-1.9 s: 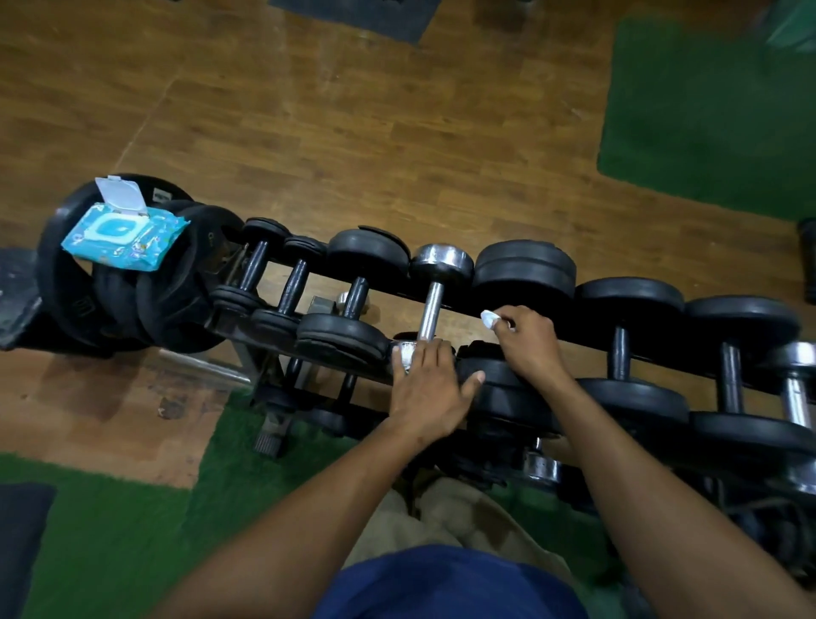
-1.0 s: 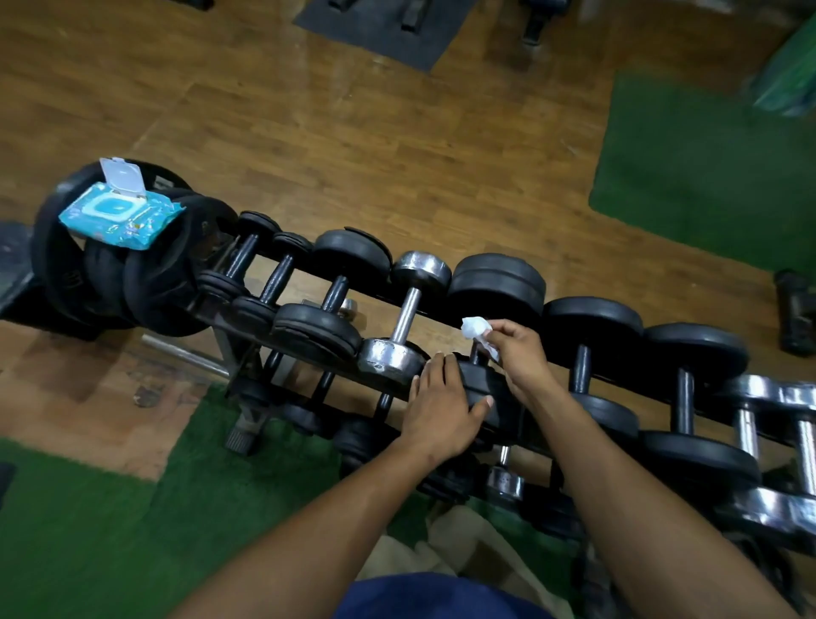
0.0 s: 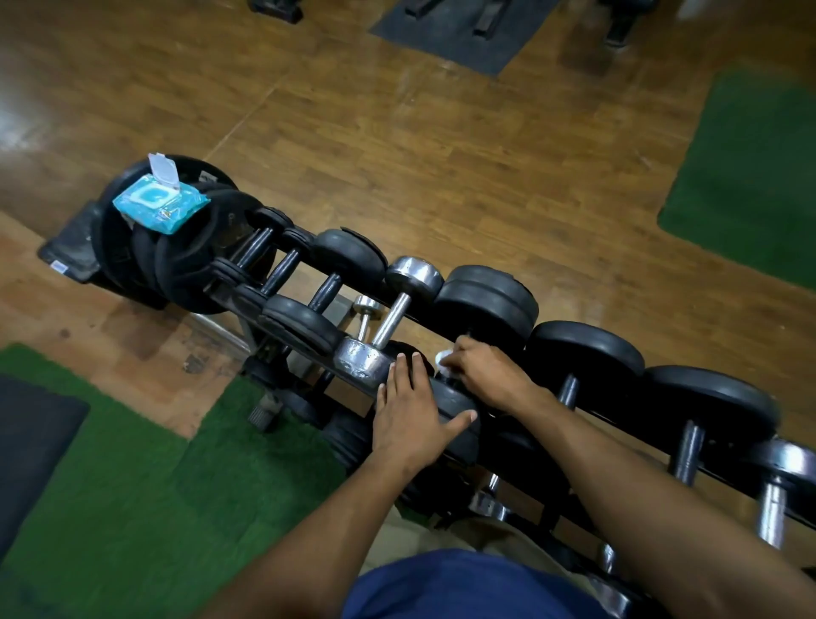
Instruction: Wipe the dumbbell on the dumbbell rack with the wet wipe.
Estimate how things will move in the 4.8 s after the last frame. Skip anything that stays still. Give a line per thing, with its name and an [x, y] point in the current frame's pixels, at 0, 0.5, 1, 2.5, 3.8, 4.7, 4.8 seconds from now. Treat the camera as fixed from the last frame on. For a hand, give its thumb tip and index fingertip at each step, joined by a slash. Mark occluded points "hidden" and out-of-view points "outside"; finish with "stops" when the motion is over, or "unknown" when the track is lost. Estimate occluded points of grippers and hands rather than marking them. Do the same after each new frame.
crumpled white wet wipe: [444, 361] [458, 346] [473, 342] [445, 365] hidden [442, 373] [469, 375]
right hand: [453, 372]/[446, 370] [466, 360]/[462, 355] [486, 353]/[478, 360] [476, 385]/[458, 372] [449, 348]/[456, 347] [439, 365]/[452, 380] [466, 364]/[481, 383]

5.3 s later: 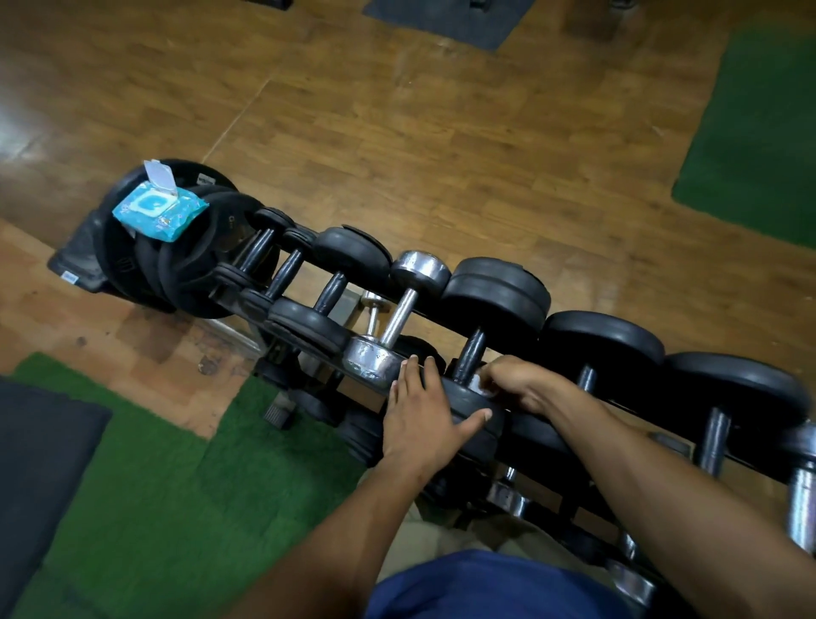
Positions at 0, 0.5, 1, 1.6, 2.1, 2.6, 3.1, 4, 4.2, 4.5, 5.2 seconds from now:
crumpled white wet wipe: [477, 382] [491, 348] [545, 366] [590, 389] [559, 413] [564, 408] [590, 370] [599, 388] [594, 419] [591, 422] [592, 375]
left hand: [489, 408]/[425, 352] [488, 407]/[425, 353] [488, 408]/[426, 356] [528, 421]/[478, 370] [611, 450]/[528, 388] stops
right hand: [487, 390]/[479, 388] [486, 357]/[479, 340] [550, 374]/[538, 364] [590, 389]/[604, 395] [577, 428]/[562, 427] [571, 415]/[568, 411] [598, 379]/[588, 371] [603, 391]/[599, 393] [594, 423]/[600, 431] [593, 437]/[585, 443] [598, 389]/[593, 382]

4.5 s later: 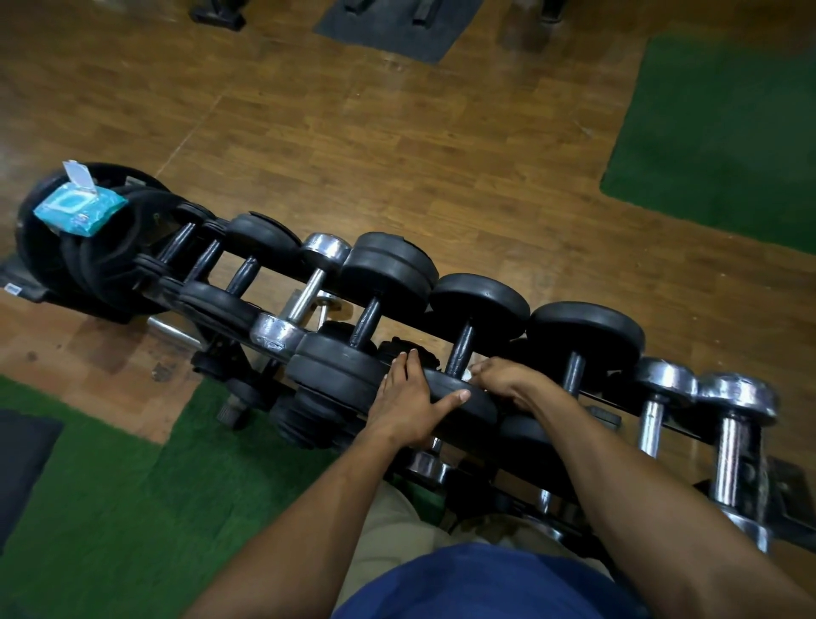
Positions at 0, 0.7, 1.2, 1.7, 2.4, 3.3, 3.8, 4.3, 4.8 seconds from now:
crumpled white wet wipe: [469, 373] [473, 332] [467, 322] [456, 340] [439, 366] [544, 366] [560, 403] [554, 412] [561, 394]
left hand: [466, 391]/[411, 345] [467, 390]/[411, 345] [467, 390]/[412, 345] [468, 389]/[412, 345] [468, 390]/[413, 346] [471, 396]/[427, 357] [574, 459]/[529, 398] [604, 444]/[532, 393] [607, 445]/[533, 391]
right hand: [472, 387]/[464, 392] [479, 345]/[473, 338] [481, 328]/[472, 332] [452, 338]/[462, 342] [445, 367]/[446, 378] [552, 363]/[541, 370] [564, 407]/[564, 402] [576, 427]/[555, 422] [573, 408]/[555, 397]

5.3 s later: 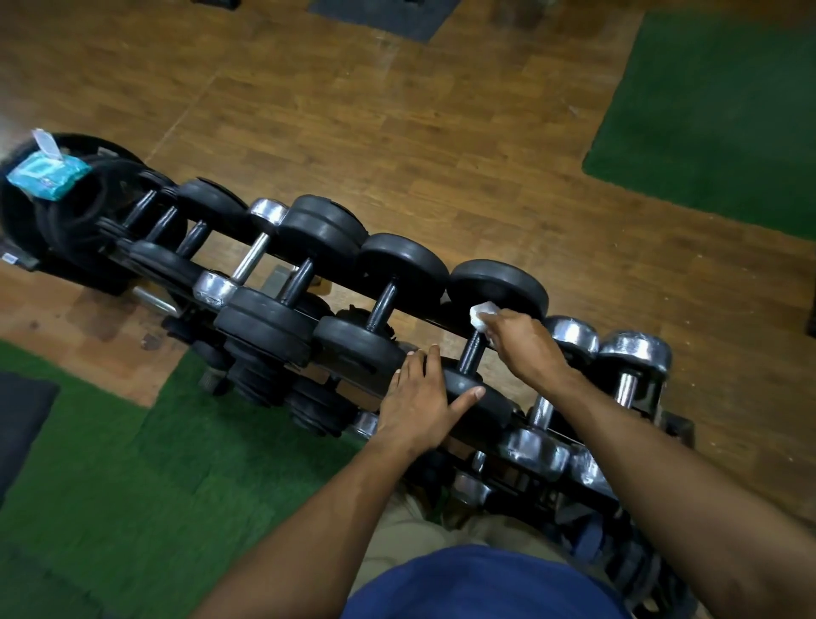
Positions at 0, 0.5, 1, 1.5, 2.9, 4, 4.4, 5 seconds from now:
crumpled white wet wipe: [482, 315] [494, 328] [482, 373] [469, 366] hidden [549, 395] [533, 410] [539, 384]
left hand: [481, 386]/[432, 343] [481, 388]/[432, 342] [480, 387]/[432, 342] [479, 386]/[431, 344] [479, 386]/[428, 341] [557, 492]/[535, 418] [531, 494]/[534, 425] [528, 499]/[532, 426]
right hand: [495, 331]/[483, 329] [494, 325]/[498, 343] [481, 379]/[481, 389] [479, 378]/[462, 360] [462, 336]/[468, 340] [561, 397]/[543, 393] [539, 425]/[529, 417] [546, 397]/[539, 390]

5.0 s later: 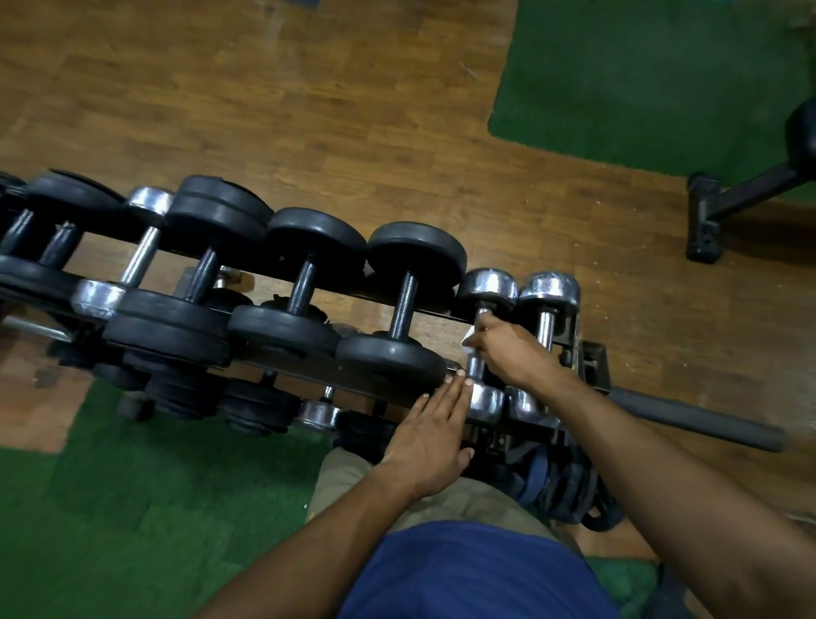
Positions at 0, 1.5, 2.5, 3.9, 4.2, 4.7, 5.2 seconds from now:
crumpled white wet wipe: [469, 336] [485, 374] [484, 316] [461, 372] [473, 374] [505, 369] [545, 371]
left hand: [473, 445]/[467, 376] [475, 449]/[468, 375] [473, 450]/[467, 375] [473, 449]/[468, 375] [472, 450]/[468, 375] [488, 441]/[473, 372] [537, 447]/[542, 383]
right hand: [477, 347]/[470, 342] [498, 361]/[484, 369] [494, 326]/[483, 316] [475, 362]/[458, 376] [476, 374]/[467, 379] [515, 366]/[501, 370] [559, 375]/[546, 373]

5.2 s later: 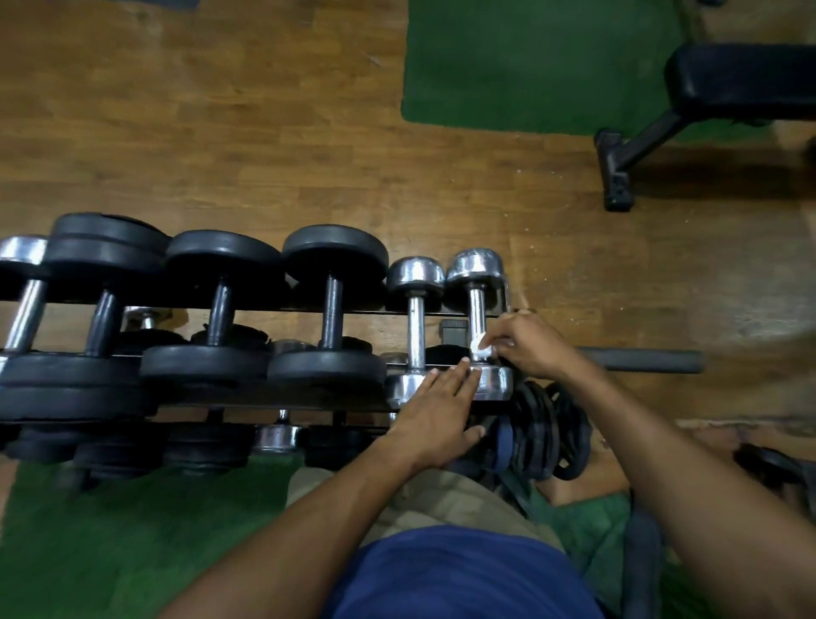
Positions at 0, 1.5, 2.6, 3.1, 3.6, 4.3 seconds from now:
crumpled white wet wipe: [481, 347] [475, 295] [492, 346] [481, 350] [482, 307] [494, 351]
right hand: [494, 348]/[482, 349] [488, 305]/[474, 292] [490, 340]/[489, 343] [494, 347]/[488, 352] [493, 309]/[483, 301] [494, 348]/[496, 355]

